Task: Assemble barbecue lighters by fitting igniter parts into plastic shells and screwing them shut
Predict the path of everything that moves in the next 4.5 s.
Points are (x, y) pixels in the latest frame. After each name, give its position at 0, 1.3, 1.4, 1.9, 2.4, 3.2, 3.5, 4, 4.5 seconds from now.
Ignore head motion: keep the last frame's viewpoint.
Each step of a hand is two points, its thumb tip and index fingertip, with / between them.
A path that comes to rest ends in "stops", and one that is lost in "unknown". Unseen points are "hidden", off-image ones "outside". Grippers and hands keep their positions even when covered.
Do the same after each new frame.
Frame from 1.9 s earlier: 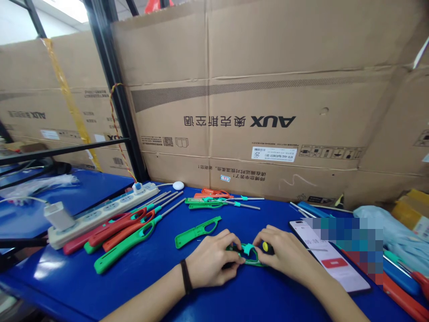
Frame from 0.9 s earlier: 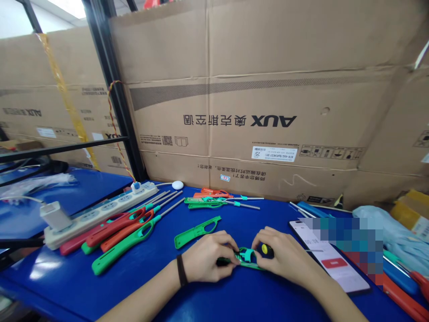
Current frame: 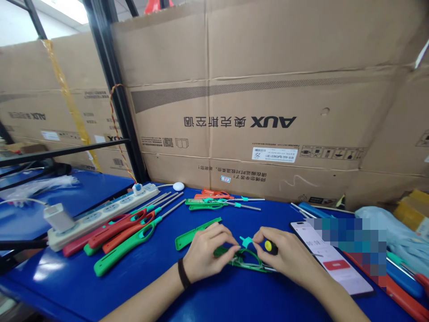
black and yellow screwdriver: (271, 247) (263, 256) (264, 256) (269, 254) (269, 258) (269, 262) (269, 264) (265, 262) (264, 264)
small teal trigger piece: (247, 241) (239, 245) (241, 248) (248, 248) (248, 253) (248, 257) (251, 258) (247, 258) (247, 261)
left hand: (238, 249)/(238, 248) (237, 246)/(242, 239) (238, 249)/(244, 242) (245, 270)/(242, 247) (244, 270)/(245, 270) (237, 267)/(245, 270) (239, 267)/(248, 269) (239, 266)/(247, 269) (236, 271)/(241, 275)
right hand: (260, 245)/(258, 249) (252, 250)/(250, 253) (249, 254)/(250, 254) (258, 251)/(257, 258) (262, 259)/(258, 265) (264, 260)/(261, 267) (274, 266)/(267, 271) (263, 262)/(258, 266) (264, 264)/(258, 269)

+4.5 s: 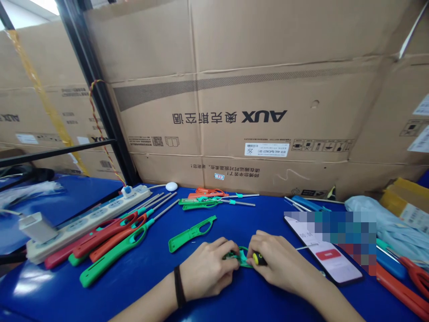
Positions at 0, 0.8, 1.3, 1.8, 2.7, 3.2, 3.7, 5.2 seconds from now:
green plastic shell half: (192, 233) (192, 233) (192, 230) (192, 228) (236, 245) (238, 241) (234, 248) (237, 247)
black and yellow screwdriver: (259, 259) (254, 281) (321, 279) (309, 275) (289, 270) (269, 279) (267, 281) (265, 282)
left hand: (231, 268)/(236, 271) (232, 265)/(234, 271) (218, 243)/(227, 242) (179, 241)/(175, 235) (224, 251)/(224, 244) (225, 249)/(224, 243) (228, 255)/(227, 247) (221, 260)/(241, 259)
right hand: (258, 259)/(253, 265) (258, 277)/(247, 272) (308, 269)/(288, 268) unknown

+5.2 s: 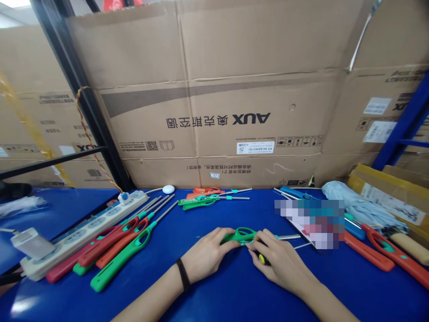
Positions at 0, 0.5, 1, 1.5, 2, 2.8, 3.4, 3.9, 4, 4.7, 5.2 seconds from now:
black and yellow screwdriver: (264, 259) (271, 256) (274, 254) (279, 246) (277, 249) (275, 250) (274, 252) stops
left hand: (225, 248)/(242, 245) (226, 248)/(242, 245) (226, 245)/(238, 243) (226, 246)/(234, 239) (228, 250)/(235, 239) (224, 249)/(229, 237) (224, 248)/(229, 235) (223, 246)/(229, 233) (223, 246)/(228, 234) stops
right hand: (256, 248)/(249, 250) (260, 245)/(250, 244) (263, 240)/(255, 239) (265, 235)/(259, 229) (261, 241)/(259, 240) (261, 244)/(258, 243) (259, 245)/(258, 245) (259, 246)/(258, 245) (259, 246)/(258, 245) (260, 245)/(257, 244) (258, 249)/(257, 247)

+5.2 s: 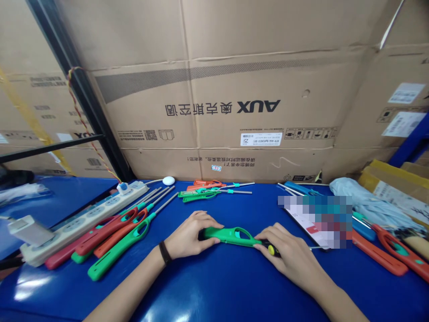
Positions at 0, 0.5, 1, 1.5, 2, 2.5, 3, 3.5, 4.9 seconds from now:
green lighter body with metal tube: (241, 241) (241, 242) (241, 241) (244, 241) (245, 239) (248, 242) (247, 247) (247, 253) (236, 244)
green plastic shell half: (230, 235) (230, 235) (230, 235) (233, 235) (235, 233) (237, 236) (236, 241) (240, 248) (234, 241)
black and yellow screwdriver: (274, 250) (275, 255) (276, 254) (277, 252) (275, 250) (275, 250) (268, 259) (262, 260) (271, 258)
left hand: (219, 243)/(225, 230) (220, 244)/(226, 230) (220, 244)/(227, 230) (221, 243)/(230, 229) (225, 242)/(229, 230) (226, 241)/(230, 233) (227, 245)/(231, 238) (239, 255)/(242, 245) (235, 249)/(240, 238)
right hand: (259, 245)/(257, 243) (259, 248)/(258, 247) (260, 247)/(258, 247) (261, 244)/(261, 246) (259, 243)/(258, 239) (257, 246)/(257, 239) (255, 249)/(250, 246) (248, 255)/(243, 247) (258, 247)/(251, 248)

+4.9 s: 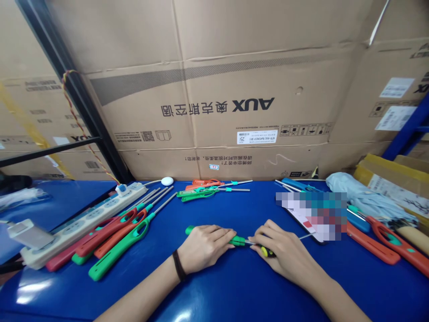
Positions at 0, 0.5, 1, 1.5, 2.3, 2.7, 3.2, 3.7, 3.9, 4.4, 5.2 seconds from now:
green lighter body with metal tube: (235, 241) (239, 244) (241, 242) (240, 239) (233, 216) (232, 218) (230, 220) (230, 206) (222, 195) (221, 195) (236, 209)
green plastic shell half: (232, 237) (236, 241) (234, 238) (234, 236) (226, 214) (222, 212) (220, 214) (219, 206) (212, 196) (212, 196) (224, 208)
black and yellow screwdriver: (268, 252) (260, 254) (264, 253) (253, 247) (252, 224) (254, 226) (253, 227) (246, 253) (248, 264) (245, 234) (245, 234)
small teal trigger piece: hidden hidden hidden hidden hidden hidden (226, 217) (226, 205) (219, 195) (217, 195) (232, 209)
left hand: (234, 245)/(238, 235) (237, 250)/(241, 238) (234, 245)/(233, 238) (232, 240)/(231, 237) (224, 222)/(226, 213) (218, 219)/(209, 214) (212, 197)/(201, 215) (208, 195)/(203, 212) (203, 191)/(198, 207) (203, 191)/(199, 207) (219, 210)/(218, 208)
right hand: (256, 243)/(249, 244) (246, 247)/(243, 244) (252, 243)/(247, 244) (242, 244)/(243, 239) (239, 220)/(235, 213) (240, 220)/(235, 214) (235, 225)/(232, 212) (229, 241)/(225, 246) (227, 251)/(226, 253) (229, 231)/(232, 224) (260, 189)/(255, 189)

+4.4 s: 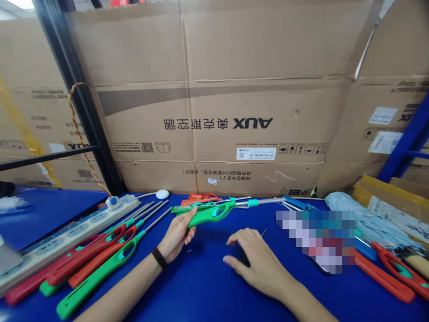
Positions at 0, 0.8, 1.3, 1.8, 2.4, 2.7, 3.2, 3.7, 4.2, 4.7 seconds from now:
green lighter body with metal tube: (220, 212) (236, 229) (230, 230) (233, 235) (230, 237) (230, 239) (228, 240) (231, 240) stops
green plastic shell half: (210, 213) (223, 227) (222, 231) (224, 235) stops
small teal trigger piece: (216, 212) (232, 229) hidden hidden hidden hidden hidden hidden hidden hidden
left hand: (201, 207)/(195, 225) (217, 230)/(216, 227) (220, 242)/(226, 223) (221, 242)/(227, 225) (220, 240)/(229, 228) (220, 242)/(228, 232) (220, 241)/(228, 232) (221, 241)/(230, 235) (220, 239)/(230, 236) (220, 241)/(226, 229)
right hand: (228, 255)/(231, 247) (261, 208)/(255, 207) (253, 217)/(244, 212) (244, 223)/(244, 229) (240, 233)/(244, 228) (239, 238)/(241, 229) (239, 233)/(241, 226) (242, 228)/(244, 225) (244, 227)/(248, 223) (246, 225)/(248, 219)

